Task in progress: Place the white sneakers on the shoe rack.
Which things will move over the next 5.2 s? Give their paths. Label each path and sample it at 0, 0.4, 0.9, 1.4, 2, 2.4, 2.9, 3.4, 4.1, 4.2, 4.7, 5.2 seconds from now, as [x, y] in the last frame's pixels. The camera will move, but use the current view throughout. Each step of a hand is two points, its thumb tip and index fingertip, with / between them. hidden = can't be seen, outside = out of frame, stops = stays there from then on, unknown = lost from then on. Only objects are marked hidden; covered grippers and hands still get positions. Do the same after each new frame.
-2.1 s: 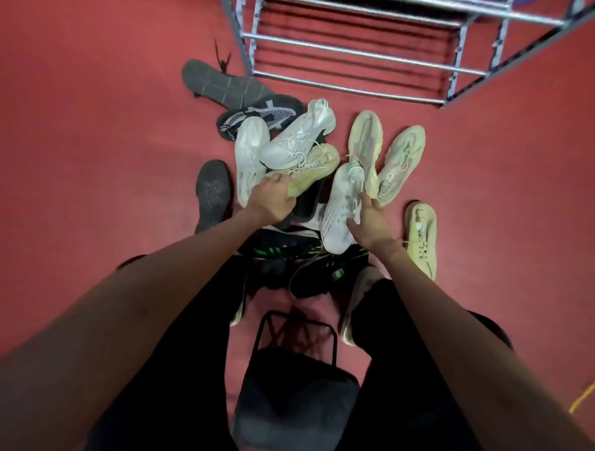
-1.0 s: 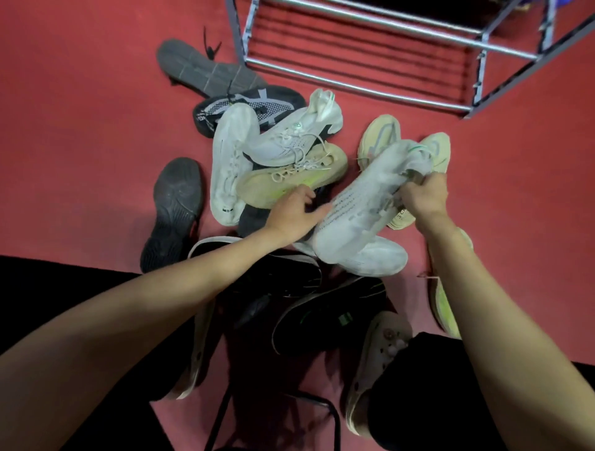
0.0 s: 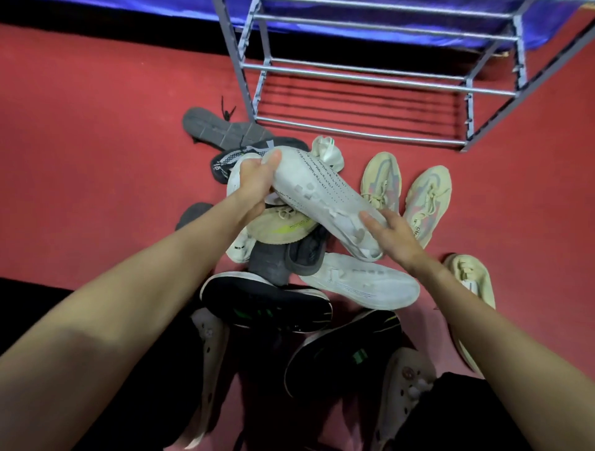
white sneaker with green heel stripe: [325, 200] [371, 186] [398, 193] [387, 206] [364, 229] [375, 231] [366, 170] [346, 129] [329, 89] [327, 91] stops
white sneaker with green heel stripe: [324, 153] [301, 175] [314, 149] [285, 228] [285, 246] [296, 247] [277, 170] [279, 125] [289, 83] [291, 81] [289, 88] [289, 88]
left hand: [279, 153]/[282, 168] [275, 190]/[251, 203] [282, 128]/[280, 123] [311, 160]/[283, 169] [281, 267]/[268, 271] [269, 263]/[265, 257] [258, 174]/[258, 173] [266, 132]/[275, 129] [279, 104]/[278, 95] [280, 102]/[277, 91] [273, 105]/[276, 100] [268, 168]/[273, 160]
right hand: [361, 212]/[363, 218] [400, 205]/[398, 226] [421, 213]/[408, 230] [419, 224]/[405, 244] [398, 248]/[393, 265] [414, 254]/[404, 267] [387, 196]/[376, 194] [367, 139]/[362, 152] [340, 106]/[333, 114] [338, 105]/[334, 116] [324, 110]/[327, 117] [319, 170]/[321, 159]

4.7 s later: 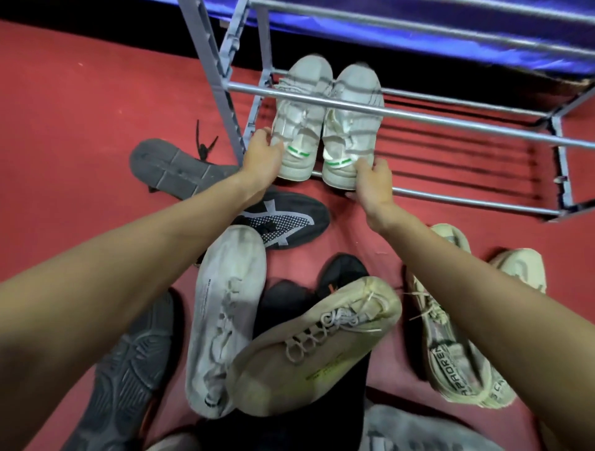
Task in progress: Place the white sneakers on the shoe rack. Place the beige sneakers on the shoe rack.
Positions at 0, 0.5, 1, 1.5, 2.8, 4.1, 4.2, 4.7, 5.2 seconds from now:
beige sneaker with yellow streak: [312, 346] [312, 346] [325, 350] [347, 360] outside [502, 427] [499, 435] [493, 441] [583, 366]
beige sneaker with yellow streak: outside outside outside outside outside [535, 411] [561, 436] [545, 419] outside
left hand: [276, 144]/[280, 135] [269, 265]/[277, 246] [278, 355]/[217, 343] [283, 344]/[274, 324] outside outside/[435, 449] outside outside/[424, 449] [505, 368]/[508, 394]
right hand: [359, 158]/[359, 164] [357, 269]/[357, 243] [399, 400]/[380, 346] [434, 416]/[418, 360] outside outside outside outside/[543, 449] outside

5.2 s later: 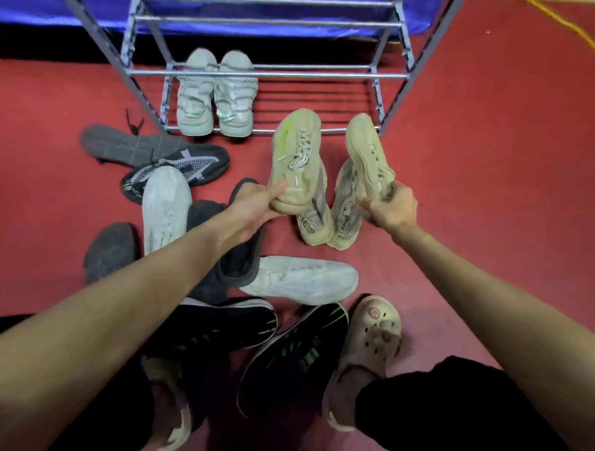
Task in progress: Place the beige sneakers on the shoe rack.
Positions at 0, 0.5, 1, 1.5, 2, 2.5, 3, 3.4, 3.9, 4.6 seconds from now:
beige sneaker with yellow streak: [297, 161] [309, 112] [320, 95] [323, 100] [322, 95] stops
beige sneaker with yellow streak: [370, 160] [355, 103] [358, 86] [356, 94] stops
beige sneaker with grey and pink panels: [315, 216] [315, 216] [315, 216] [315, 216] [315, 216] [315, 216] [307, 187] [300, 194] [277, 179] [71, 44]
beige sneaker with grey and pink panels: [347, 206] [347, 206] [347, 206] [347, 206] [347, 206] [347, 206] [351, 195] [351, 196] [349, 187] [234, 62]
left hand: [285, 182]/[293, 196] [309, 130]/[305, 135] [320, 116]/[314, 118] [320, 119]/[320, 126] [302, 152]/[299, 147] [321, 223]/[306, 228] [301, 211]/[293, 217] [291, 214]/[288, 221] [269, 215]/[265, 220] [124, 100]/[131, 102]
right hand: [354, 198]/[373, 196] [346, 128]/[364, 127] [343, 103]/[357, 109] [344, 114]/[356, 117] [347, 163]/[363, 141] [358, 215]/[369, 211] [346, 227]/[344, 240] [338, 228]/[346, 235] [359, 187]/[375, 194] [268, 93]/[259, 91]

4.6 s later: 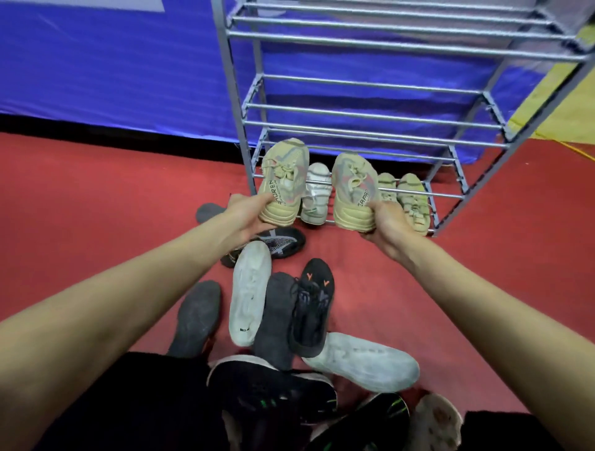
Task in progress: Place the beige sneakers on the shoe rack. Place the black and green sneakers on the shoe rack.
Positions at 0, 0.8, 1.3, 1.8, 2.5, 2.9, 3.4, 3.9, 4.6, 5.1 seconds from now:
beige sneaker with grey and pink panels: [283, 182] [281, 148] [280, 149] [277, 158] stops
beige sneaker with grey and pink panels: [355, 191] [314, 152] [313, 152] [312, 160] stops
black and green sneaker: [271, 392] [271, 392] [271, 392] [271, 392] [275, 388] [285, 367] [312, 332] [347, 303] [313, 331] [310, 319]
black and green sneaker: [363, 425] [363, 425] [363, 425] [363, 425] [363, 425] [363, 425] [363, 425] [363, 425] outside [352, 436]
left hand: [275, 203]/[276, 203] [271, 160]/[270, 165] [271, 161]/[268, 166] [258, 227]/[265, 222] [256, 384]/[239, 360] [267, 345]/[263, 337] [307, 301]/[306, 292] [341, 362]/[322, 338] [307, 386]/[303, 368] [305, 375]/[301, 357]
right hand: [365, 206]/[361, 205] [318, 164]/[316, 167] [300, 183]/[314, 173] [298, 236]/[306, 214] [326, 355]/[319, 343] [330, 361]/[321, 346] [330, 354]/[334, 338] [360, 316]/[357, 330] [356, 415]/[347, 402] [370, 391]/[359, 392]

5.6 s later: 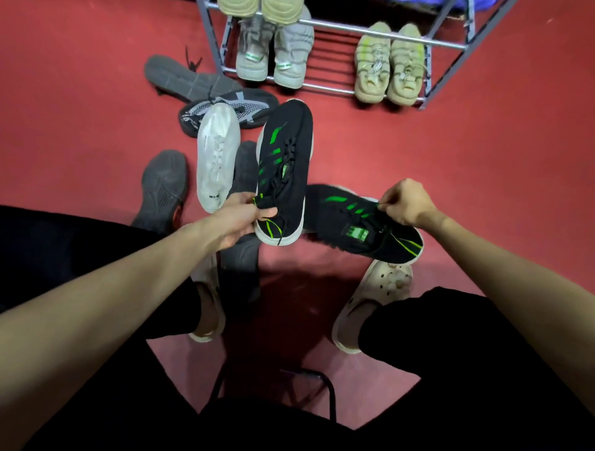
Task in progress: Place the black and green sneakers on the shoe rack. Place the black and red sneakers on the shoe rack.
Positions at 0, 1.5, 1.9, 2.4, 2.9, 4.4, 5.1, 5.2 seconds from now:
black and green sneaker: [283, 172] [330, 98] [395, 21] outside outside [390, 14] stops
black and green sneaker: [363, 223] [409, 130] [462, 46] [466, 3] outside [428, 20] stops
black sneaker with grey mesh pattern: [245, 169] [245, 169] [245, 169] [245, 169] [245, 169] [245, 169] [247, 185] [248, 186]
left hand: [276, 213]/[276, 201] [320, 131]/[326, 134] [380, 61]/[385, 55] [394, 21]/[400, 17] [395, 3]/outside [277, 148]/[286, 145] [241, 209]/[230, 208] [240, 209]/[228, 208]
right hand: [385, 205]/[380, 207] [440, 141]/[438, 140] [499, 62]/[489, 61] [491, 28]/[487, 26] [476, 9]/[472, 8] [335, 167]/[345, 152] [267, 197]/[291, 187] [283, 191]/[296, 182]

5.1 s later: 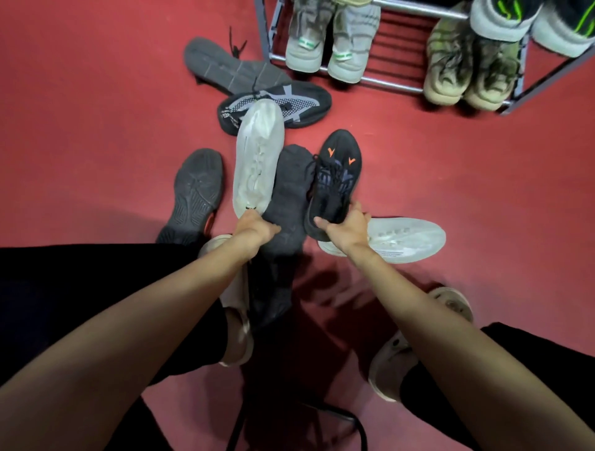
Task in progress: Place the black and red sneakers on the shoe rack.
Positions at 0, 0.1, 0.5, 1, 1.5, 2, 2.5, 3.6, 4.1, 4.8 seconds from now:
black sneaker with orange marks: [333, 183] [336, 182] [375, 199] [370, 209] stops
black sneaker with grey mesh pattern: [289, 198] [290, 199] [299, 196] [320, 169] [329, 147] [342, 115] stops
black and red sneaker: [271, 284] [271, 284] [271, 284] [271, 284] [271, 284] [275, 272] [275, 271] [325, 174] [322, 189] [280, 173]
left hand: [280, 226]/[267, 223] [279, 226]/[266, 222] [306, 209]/[291, 214] [306, 153]/[301, 162] [263, 191]/[265, 193] [297, 248]/[258, 221] [309, 252]/[268, 219] [293, 165]/[296, 161] [291, 178]/[297, 184] [218, 224]/[175, 197]
right hand: [313, 217]/[339, 205] [331, 211]/[345, 198] [399, 233]/[397, 214] [332, 197]/[349, 152] [356, 129]/[357, 127] [343, 178]/[332, 163] [363, 228]/[361, 209] [363, 203]/[372, 195] [364, 212]/[367, 211] [307, 202]/[316, 203]

